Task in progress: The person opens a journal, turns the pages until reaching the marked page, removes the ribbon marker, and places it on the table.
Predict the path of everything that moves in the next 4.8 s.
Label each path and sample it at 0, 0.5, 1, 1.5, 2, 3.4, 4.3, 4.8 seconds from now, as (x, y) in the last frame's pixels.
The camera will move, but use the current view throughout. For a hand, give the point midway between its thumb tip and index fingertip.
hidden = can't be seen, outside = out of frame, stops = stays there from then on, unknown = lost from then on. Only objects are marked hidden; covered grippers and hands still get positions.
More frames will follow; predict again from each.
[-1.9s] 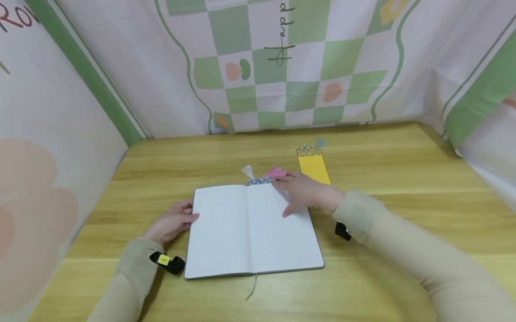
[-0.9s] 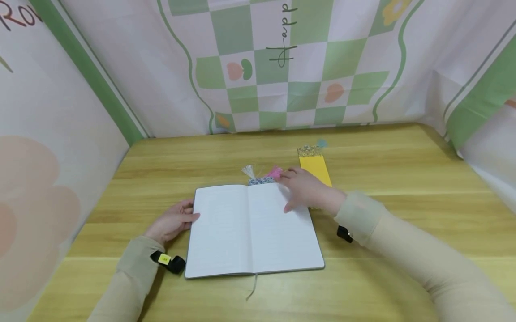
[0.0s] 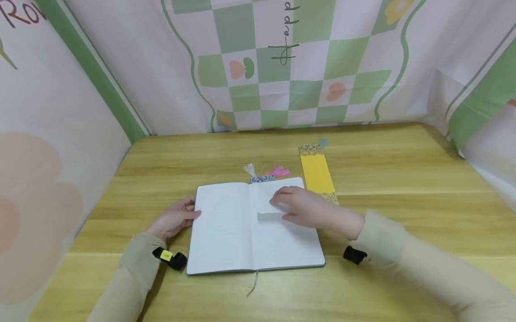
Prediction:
right hand: (288, 211) (277, 207) (257, 227) (255, 240) (259, 244) (287, 203) (290, 191) (293, 192)

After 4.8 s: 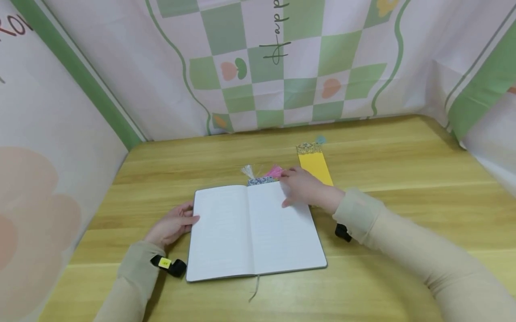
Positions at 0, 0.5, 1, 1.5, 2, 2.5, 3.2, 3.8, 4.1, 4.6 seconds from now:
right hand: (291, 192) (291, 192) (291, 195) (291, 199) (271, 212) (257, 245) (259, 250) (261, 250) (268, 245) (277, 225)

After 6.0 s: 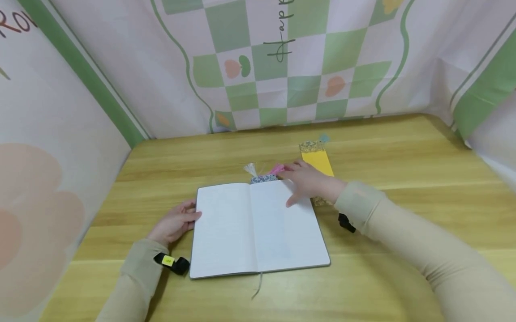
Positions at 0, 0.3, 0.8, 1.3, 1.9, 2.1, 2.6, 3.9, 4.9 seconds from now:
pale green bookmark with blue floral ends: (264, 179) (264, 179) (264, 179) (264, 179) (264, 179) (264, 179) (264, 179) (270, 219) (259, 217)
right hand: (292, 189) (293, 190) (293, 194) (291, 204) (272, 207) (263, 216) (260, 245) (274, 196) (280, 193)

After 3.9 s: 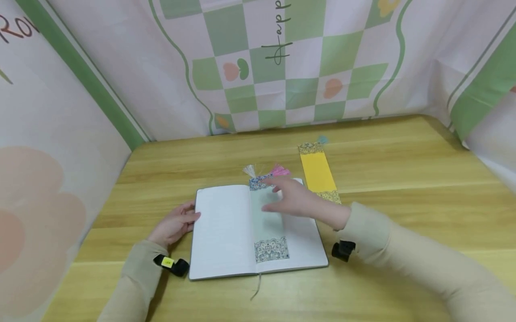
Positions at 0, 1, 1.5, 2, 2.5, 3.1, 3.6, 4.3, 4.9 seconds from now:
pale green bookmark with blue floral ends: (268, 219) (258, 218) (257, 216) (276, 197) (314, 160) (349, 152) (354, 166) (350, 170) (349, 171)
right hand: (272, 197) (278, 194) (277, 192) (295, 174) (334, 141) (368, 133) (370, 149) (366, 155) (365, 150)

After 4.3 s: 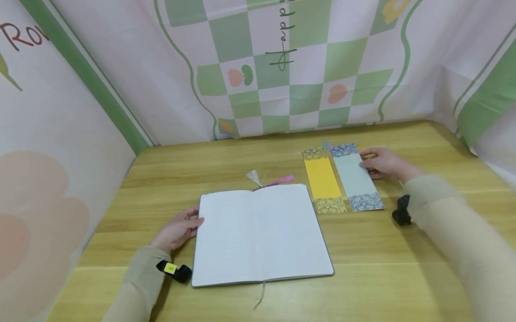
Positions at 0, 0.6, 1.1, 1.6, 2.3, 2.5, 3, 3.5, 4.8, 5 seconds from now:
right hand: (371, 160) (370, 155) (325, 178) (294, 201) (287, 199) (286, 199) (285, 201) (284, 199) (298, 200) (302, 196)

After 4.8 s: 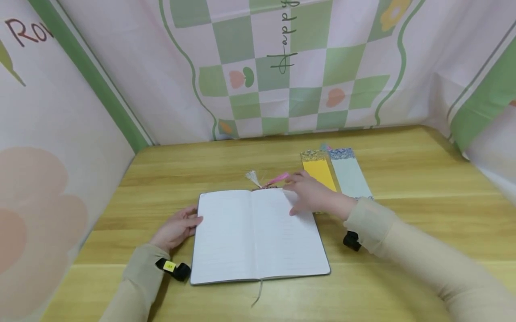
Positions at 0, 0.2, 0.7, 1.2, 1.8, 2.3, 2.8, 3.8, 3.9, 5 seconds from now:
right hand: (297, 200) (301, 197) (303, 191) (291, 188) (258, 236) (260, 252) (262, 254) (286, 216) (287, 212) (291, 201)

